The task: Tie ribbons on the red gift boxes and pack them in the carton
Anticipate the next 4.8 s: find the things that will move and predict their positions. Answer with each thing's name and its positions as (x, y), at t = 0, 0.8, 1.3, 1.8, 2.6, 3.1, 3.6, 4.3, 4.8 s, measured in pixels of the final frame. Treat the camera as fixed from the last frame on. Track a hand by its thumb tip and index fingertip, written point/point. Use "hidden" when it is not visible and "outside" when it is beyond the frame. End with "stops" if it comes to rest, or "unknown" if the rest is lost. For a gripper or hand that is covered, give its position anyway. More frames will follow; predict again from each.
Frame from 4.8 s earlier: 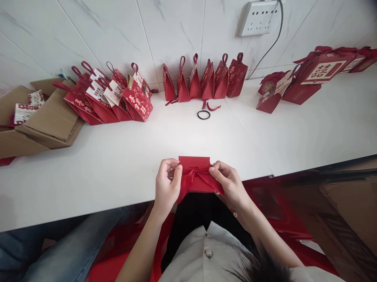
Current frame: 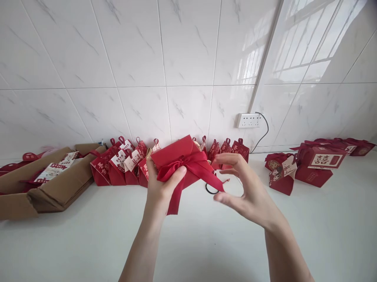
red gift box with ribbon bow and gold rope handle: (178, 165) (196, 176) (197, 180) (205, 179) (205, 177) (209, 177) (209, 178) outside hidden
left hand: (185, 164)/(167, 150) (201, 179)/(180, 153) (199, 179)/(185, 158) (190, 177)/(178, 151) (200, 190)/(202, 193) (209, 205)/(229, 210) (179, 172)/(177, 176) (292, 275)/(279, 276) outside
right hand: (211, 191)/(214, 162) (217, 174)/(224, 182) (228, 176)/(226, 163) (213, 199)/(219, 149) (215, 198)/(220, 149) (218, 199)/(224, 148) (220, 198)/(226, 148) outside unknown

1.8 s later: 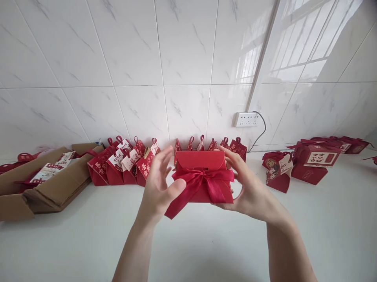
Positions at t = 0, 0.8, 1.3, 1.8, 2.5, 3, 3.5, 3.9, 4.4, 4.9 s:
red gift box with ribbon bow and gold rope handle: (201, 178) (202, 176) (206, 176) (207, 176) outside hidden hidden hidden hidden hidden
left hand: (187, 176)/(175, 150) (197, 188)/(198, 192) (206, 204)/(225, 208) (176, 171)/(174, 175) (287, 270)/(275, 272) outside unknown
right hand: (210, 198)/(216, 148) (212, 197)/(217, 148) (215, 198)/(221, 147) (217, 196)/(223, 147) outside unknown

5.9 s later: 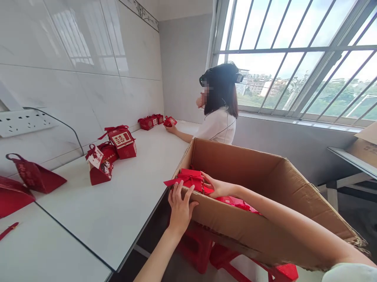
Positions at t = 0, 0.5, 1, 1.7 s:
red gift box with ribbon bow and gold rope handle: (192, 181) (192, 183) (185, 194) (168, 246)
left hand: (193, 200)/(193, 188) (147, 244)/(159, 243) (134, 245)/(137, 217) outside
right hand: (207, 199)/(198, 172) (203, 195)/(199, 168) (196, 215)/(200, 169) (195, 262)/(189, 206)

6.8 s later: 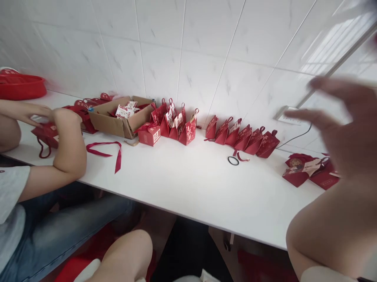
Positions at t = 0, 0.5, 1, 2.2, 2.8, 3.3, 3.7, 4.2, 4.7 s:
red gift box with printed characters, cream label and ribbon bow: (149, 134) (147, 136) (163, 144) (209, 165) (211, 175) (211, 176) (209, 177) (210, 180) (209, 180)

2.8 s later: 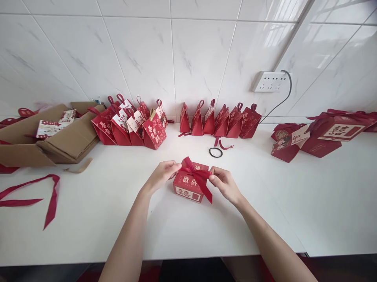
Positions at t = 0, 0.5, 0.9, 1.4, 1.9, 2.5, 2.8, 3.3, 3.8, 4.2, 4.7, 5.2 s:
red gift box with printed characters, cream label and ribbon bow: (191, 181) (191, 183) (190, 184) (191, 188) (190, 189) (188, 189) (188, 188) (188, 186) (183, 186) (183, 186) (190, 191) (189, 191)
left hand: (181, 164)/(172, 175) (191, 196)/(192, 214) (165, 182)/(161, 192) (183, 174)/(176, 186) (180, 175)/(174, 186) (182, 183)/(169, 200) (178, 179)/(166, 196) (176, 181)/(174, 196) (173, 180)/(167, 192) (175, 176)/(175, 181) (179, 184)/(177, 193) (179, 181)/(178, 178)
right hand: (208, 173)/(214, 182) (205, 171)/(209, 183) (205, 171)/(211, 182) (204, 171)/(206, 183) (204, 181)/(209, 191) (204, 179)/(206, 190) (202, 181)/(206, 191) (203, 182)/(211, 191) (187, 185)/(186, 179) (185, 181)/(182, 175) (191, 186)/(188, 181) (187, 186)/(187, 184)

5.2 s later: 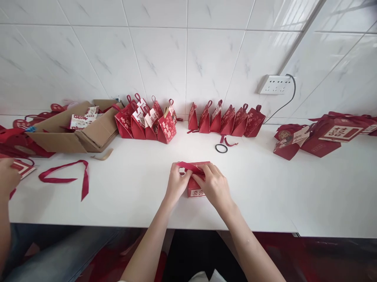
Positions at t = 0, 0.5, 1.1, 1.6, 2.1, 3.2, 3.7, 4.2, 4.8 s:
red gift box with printed characters, cream label and ribbon bow: (197, 179) (194, 181) (186, 185) (188, 186) (191, 182) (191, 182) (195, 183) stops
left hand: (190, 168)/(189, 166) (189, 170)/(189, 170) (183, 170)/(182, 172) (183, 170)/(180, 172) (184, 168)/(181, 168) (195, 173)/(189, 164) (196, 175)/(190, 165) (198, 175)/(197, 169) (198, 175)/(194, 168)
right hand: (197, 171)/(197, 170) (197, 173)/(196, 170) (190, 172)/(188, 171) (191, 175)/(189, 174) (194, 182)/(186, 180) (189, 187)/(185, 188) (212, 206)/(209, 208) (205, 192)/(209, 206) (197, 199)/(194, 213)

